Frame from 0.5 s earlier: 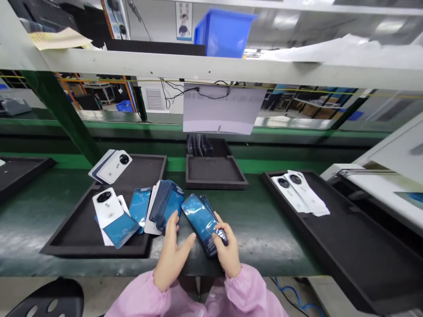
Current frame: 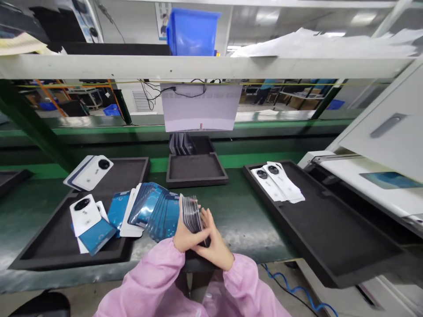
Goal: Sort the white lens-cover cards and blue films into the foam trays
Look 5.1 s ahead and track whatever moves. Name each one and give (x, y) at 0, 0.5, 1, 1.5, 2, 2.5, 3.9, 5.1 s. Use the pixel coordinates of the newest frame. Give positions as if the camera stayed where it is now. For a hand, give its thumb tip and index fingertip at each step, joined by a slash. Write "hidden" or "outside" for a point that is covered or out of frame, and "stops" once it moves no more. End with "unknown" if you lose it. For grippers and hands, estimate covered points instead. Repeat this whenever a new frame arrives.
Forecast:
stack of white phone back covers: (194, 218) (210, 214) (191, 204) (191, 209) (190, 207) (189, 206) (184, 199) (190, 204)
white phone back cover: hidden hidden (200, 210) (200, 212) (204, 212) (206, 211) (203, 208) (212, 199)
left hand: (209, 227)/(196, 200) (217, 235)/(205, 198) (202, 218)/(207, 208) (194, 222)/(207, 213) (192, 212)/(203, 218) (192, 210)/(204, 213) (196, 222)/(203, 217) (195, 219)/(203, 217)
right hand: (193, 243)/(207, 208) (194, 232)/(193, 211) (200, 235)/(200, 210) (197, 192)/(194, 183) (200, 193)/(197, 186) (203, 191)/(201, 185) (206, 197)/(205, 179) (213, 187)/(215, 181)

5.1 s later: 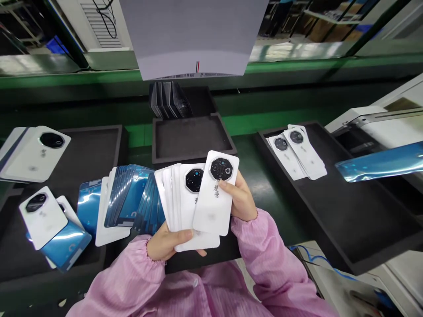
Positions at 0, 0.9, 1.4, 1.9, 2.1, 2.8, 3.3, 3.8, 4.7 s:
stack of white phone back covers: (185, 205) (186, 213) (175, 217) (162, 222) (161, 214) (181, 204) (181, 203) (180, 202) (187, 204)
white phone back cover: (216, 193) (234, 174) (69, 248) (42, 251) stops
white phone back cover: (198, 211) (197, 214) (188, 218) (177, 223) (181, 215) (205, 202) (207, 195) (224, 186) (253, 182)
white phone back cover: hidden hidden hidden hidden hidden hidden hidden (198, 203) (222, 202)
right hand: (219, 180)/(220, 168) (231, 170)/(238, 163) (52, 251)/(49, 232) (111, 250)/(99, 234) (203, 195)/(202, 174) (205, 190)/(202, 179) (208, 187)/(208, 176) (227, 177)/(226, 168) (254, 174)/(252, 166)

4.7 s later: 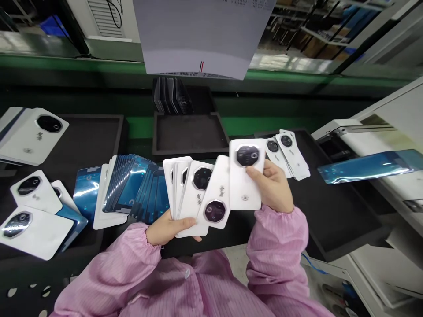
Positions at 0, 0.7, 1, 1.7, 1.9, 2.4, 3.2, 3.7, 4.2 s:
stack of white phone back covers: (185, 192) (157, 180) (173, 183) (174, 183) (175, 184) (178, 188) (173, 188) (177, 189) (178, 189)
white phone back cover: (247, 174) (248, 217) (236, 182) (220, 200) (243, 194) (225, 207) (224, 195) (204, 194) (207, 196)
white phone back cover: (218, 192) (188, 196) (196, 209) (199, 211) (199, 212) (202, 215) (209, 191) (194, 191) (196, 192)
left hand: (198, 220)/(205, 215) (182, 204)/(187, 199) (188, 212)/(193, 207) (189, 214)/(195, 210) (190, 217)/(196, 214) (192, 212)/(198, 205) (193, 212)/(198, 213) (200, 218)/(202, 208) (199, 222)/(201, 211)
right hand: (248, 167)/(247, 161) (249, 209)/(250, 199) (239, 178)/(240, 174) (220, 194)/(220, 186) (245, 187)/(246, 182) (225, 197)/(222, 190) (228, 188)/(230, 180) (208, 187)/(208, 181) (211, 191)/(213, 180)

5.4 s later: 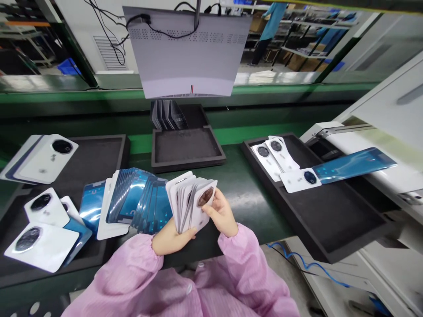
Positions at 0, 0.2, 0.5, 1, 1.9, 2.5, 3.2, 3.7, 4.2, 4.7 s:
stack of white phone back covers: (185, 203) (185, 204) (182, 204) (174, 199) (168, 198) (163, 197) (160, 198) stops
white phone back cover: (203, 205) (204, 206) (202, 209) (205, 207) (212, 202) (218, 199) (226, 196) (245, 193) (234, 200) (212, 201)
white phone back cover: hidden hidden hidden (196, 199) (199, 198) (203, 193) (214, 189) (239, 179) (221, 198) (194, 197)
left hand: (196, 227)/(198, 226) (194, 228)/(198, 232) (192, 224)/(202, 229) (192, 219)/(195, 205) (190, 220)/(189, 200) (186, 217)/(185, 199) (182, 218)/(181, 196) (178, 213)/(176, 192) (180, 219)/(179, 199) (183, 220)/(179, 197)
right hand: (204, 206)/(205, 188) (204, 204)/(204, 190) (205, 203)/(204, 192) (205, 201)/(205, 192) (214, 196)/(215, 189) (222, 193)/(224, 186) (231, 189)/(231, 182) (251, 184)/(248, 182) (238, 192)/(239, 184) (214, 194)/(216, 186)

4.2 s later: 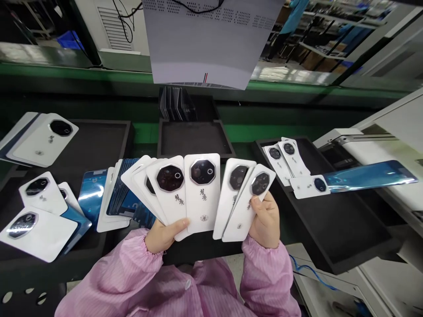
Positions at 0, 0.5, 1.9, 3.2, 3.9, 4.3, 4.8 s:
stack of white phone back covers: (162, 194) (164, 192) (165, 191) (150, 186) (151, 186) (154, 188) (156, 188)
white phone back cover: (249, 203) (224, 201) (224, 196) (210, 144) (214, 144) stops
white phone back cover: (233, 198) (204, 195) (204, 205) (189, 194) (198, 194) (222, 200) (226, 198)
left hand: (188, 217)/(185, 195) (190, 219)/(186, 193) (195, 214)/(187, 188) (178, 204)/(164, 178) (182, 210)/(173, 185) stops
right hand: (253, 195)/(253, 185) (226, 194)/(228, 185) (227, 189)/(230, 185) (218, 147)/(219, 142) (207, 203)/(205, 196) (230, 202)/(230, 196) (211, 209)/(214, 197)

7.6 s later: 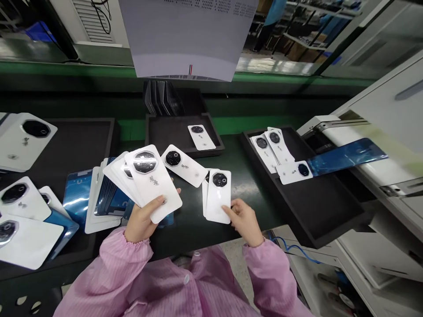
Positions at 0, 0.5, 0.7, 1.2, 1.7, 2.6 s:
stack of white phone back covers: (147, 182) (151, 186) (150, 188) (151, 189) (152, 190) (157, 185)
white phone back cover: (184, 166) (183, 169) (198, 159) (178, 183) (180, 201) (175, 230)
left hand: (167, 193)/(159, 171) (169, 197)/(165, 176) (165, 197)/(165, 178) (161, 199)/(174, 185) (165, 200)/(174, 184) (174, 204)/(179, 194)
right hand: (225, 205)/(232, 210) (192, 170)/(198, 169) (207, 171)/(212, 175) (189, 194)/(200, 194) (190, 212)/(198, 211) (193, 218)/(196, 223)

